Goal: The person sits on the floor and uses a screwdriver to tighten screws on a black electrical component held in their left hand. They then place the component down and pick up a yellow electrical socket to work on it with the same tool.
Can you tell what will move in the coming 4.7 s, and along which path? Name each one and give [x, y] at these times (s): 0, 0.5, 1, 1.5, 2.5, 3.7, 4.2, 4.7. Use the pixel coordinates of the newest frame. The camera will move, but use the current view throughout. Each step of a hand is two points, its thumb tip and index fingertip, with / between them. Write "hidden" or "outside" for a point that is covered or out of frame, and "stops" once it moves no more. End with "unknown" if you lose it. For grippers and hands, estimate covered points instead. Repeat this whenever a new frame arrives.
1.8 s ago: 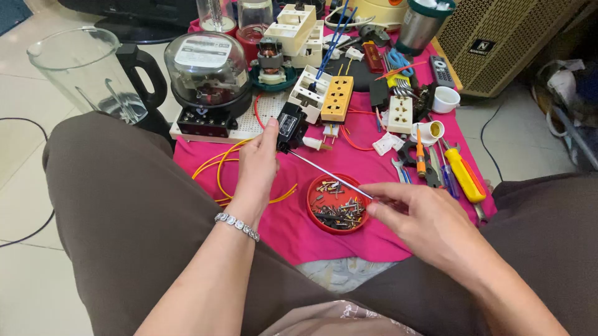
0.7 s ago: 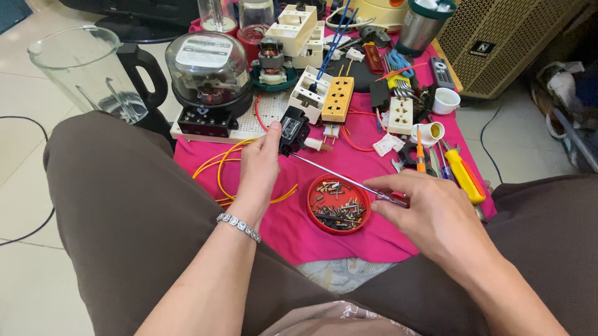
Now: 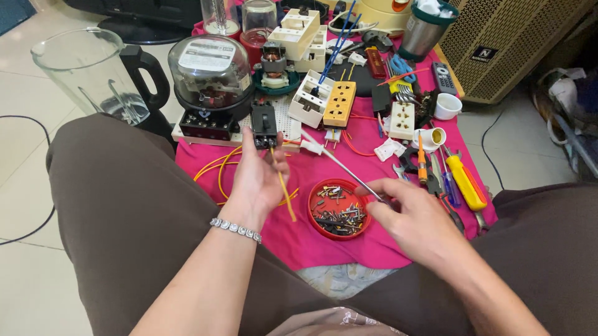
long screwdriver with red handle: [360, 181] [308, 181] [427, 192] [349, 207] [344, 195] [338, 218] [331, 211] [334, 214]
black circuit breaker with white label: [264, 125] [263, 132] [261, 136] [271, 137] [281, 138] stops
short yellow wire: [283, 185] [299, 194] [420, 206] hidden hidden [418, 204] stops
left hand: [240, 126]/[271, 134] [241, 135]/[270, 143] [242, 139]/[273, 142] [250, 136]/[273, 144] [259, 135]/[280, 144] [255, 129]/[279, 138] stops
right hand: [373, 210]/[361, 198] [310, 222]/[311, 219] [424, 216]/[442, 226] [372, 229]/[365, 213] [366, 200]/[356, 201] [351, 209]/[336, 216] [341, 226]/[340, 226] [339, 231]/[338, 223]

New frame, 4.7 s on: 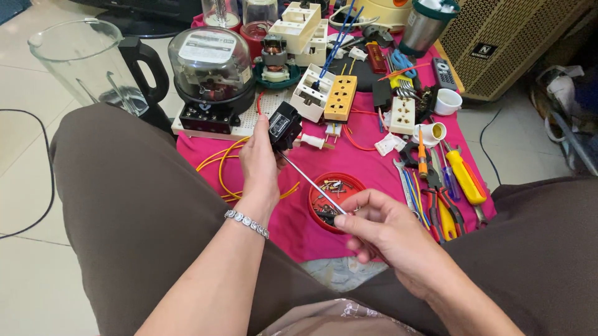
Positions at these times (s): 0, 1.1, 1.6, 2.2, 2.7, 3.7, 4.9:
long screwdriver with red handle: [336, 205] [331, 212] [335, 206] [359, 185] [356, 118] [481, 124] [469, 127]
black circuit breaker with white label: [284, 126] [285, 124] [286, 126] [252, 130] [309, 121] [457, 116] [445, 122]
left hand: [260, 119]/[282, 129] [261, 116]/[283, 126] [264, 120]/[284, 127] [246, 132]/[266, 124] [291, 119]/[309, 131] [317, 128]/[324, 131] [311, 129]/[314, 129]
right hand: [342, 221]/[340, 214] [339, 224]/[329, 217] [350, 209]/[325, 204] [357, 203]/[359, 222] [344, 138]/[347, 146] [456, 129]/[467, 130] [454, 135]/[461, 132]

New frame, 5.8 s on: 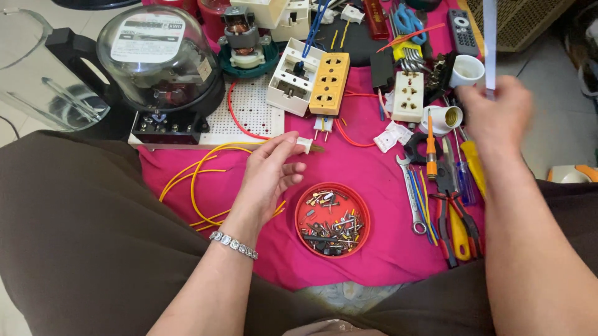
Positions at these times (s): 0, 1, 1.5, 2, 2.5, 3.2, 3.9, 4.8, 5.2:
long screwdriver with red handle: [491, 79] [392, 104] [304, 165] [333, 246] [344, 245] [354, 260] [351, 257] [361, 246] [356, 239]
black circuit breaker with red and blue wires: [382, 69] [361, 92] [303, 137] [268, 137] [282, 142] [286, 143] [295, 156] [294, 152] [299, 152]
short pale pink wire: hidden [369, 115] [295, 180] hidden hidden hidden hidden hidden hidden
left hand: [291, 139]/[297, 134] [289, 133]/[298, 128] [285, 137]/[303, 143] [243, 140]/[274, 146] [255, 145]/[272, 149] [258, 146]/[280, 139] [272, 155]/[289, 144] [268, 153]/[284, 142] [279, 152]/[290, 141]
right hand: [471, 91]/[479, 95] [368, 116]/[386, 130] [301, 204]/[307, 191] [348, 280]/[338, 250] [358, 277]/[349, 246] [380, 267]/[349, 262] [365, 276]/[341, 251] [372, 276]/[365, 247] [370, 256]/[363, 264]

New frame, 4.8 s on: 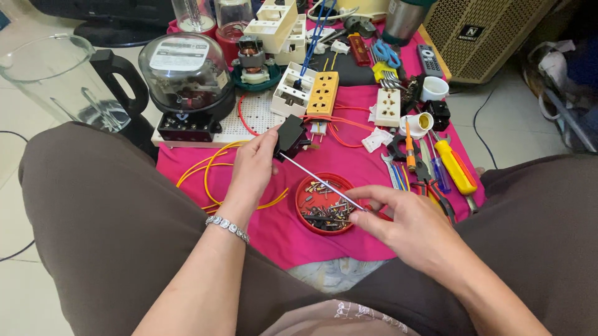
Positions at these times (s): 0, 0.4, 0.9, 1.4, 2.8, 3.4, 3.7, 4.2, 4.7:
long screwdriver with red handle: [348, 200] [343, 199] [341, 192] [342, 196] [323, 168] [302, 168] [367, 161] [407, 172] [334, 193]
black circuit breaker with red and blue wires: [292, 136] [295, 138] [296, 136] [293, 137] [277, 126] [270, 128] [261, 131] [264, 139] [265, 133]
short pale pink wire: hidden hidden hidden hidden [284, 167] [284, 169] [349, 168] hidden hidden
left hand: [272, 133]/[283, 130] [280, 135]/[287, 130] [278, 134]/[286, 126] [276, 137]/[284, 129] [262, 130]/[271, 132] [258, 133]/[268, 134] [249, 136]/[259, 138] [250, 140]/[269, 141] [249, 129]/[265, 136]
right hand: [357, 220]/[350, 203] [355, 210]/[350, 222] [352, 199]/[347, 209] [349, 209]/[346, 207] [322, 189]/[319, 185] [297, 185]/[303, 189] [359, 180]/[364, 184] [395, 181]/[404, 174] [348, 206]/[337, 196]

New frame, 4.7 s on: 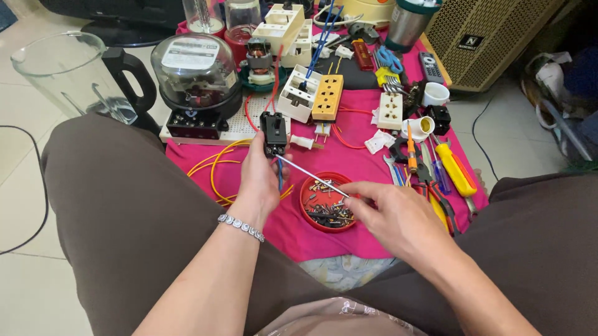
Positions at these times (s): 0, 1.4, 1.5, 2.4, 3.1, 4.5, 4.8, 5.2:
black circuit breaker with red and blue wires: [274, 133] [289, 133] stops
left hand: [258, 129]/[273, 137] [269, 132]/[286, 126] [271, 132]/[284, 128] [268, 125]/[284, 126] [267, 127]/[285, 132] [264, 125]/[283, 131] [267, 126]/[285, 140] [266, 127]/[284, 134]
right hand: [355, 206]/[344, 196] [351, 210]/[338, 205] [348, 211]/[339, 205] [360, 205]/[360, 198] [366, 198]/[355, 207] [364, 201]/[358, 219] [355, 200]/[357, 206] [361, 201]/[358, 218]

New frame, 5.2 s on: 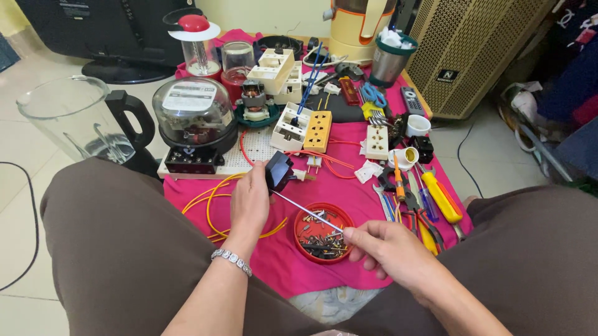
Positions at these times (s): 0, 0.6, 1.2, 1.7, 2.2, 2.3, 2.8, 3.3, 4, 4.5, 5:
long screwdriver with red handle: [336, 229] [337, 227] [337, 232] [332, 235] [334, 238] [334, 241] [334, 245] [327, 243] [334, 234] [336, 239] [333, 243]
black circuit breaker with red and blue wires: [278, 172] [276, 168] [278, 169] [280, 170] [281, 169] [280, 168] [278, 166] [271, 169] [262, 173] [272, 171] [275, 167]
left hand: [257, 164]/[275, 169] [255, 161]/[273, 169] [256, 162]/[275, 167] [270, 168]/[272, 165] [270, 168]/[274, 165] [268, 167]/[272, 161] [277, 168]/[273, 160] [257, 166]/[265, 165] [243, 171]/[267, 172] [253, 167]/[272, 175] [256, 163]/[274, 169]
right hand: [351, 233]/[348, 250] [350, 236]/[348, 245] [348, 244]/[347, 243] [345, 242]/[329, 234] [348, 239]/[328, 238] [353, 237]/[336, 246] [348, 242]/[321, 241] [341, 236]/[317, 243] [346, 249]/[334, 235] [346, 243]/[330, 238] [355, 240]/[320, 239]

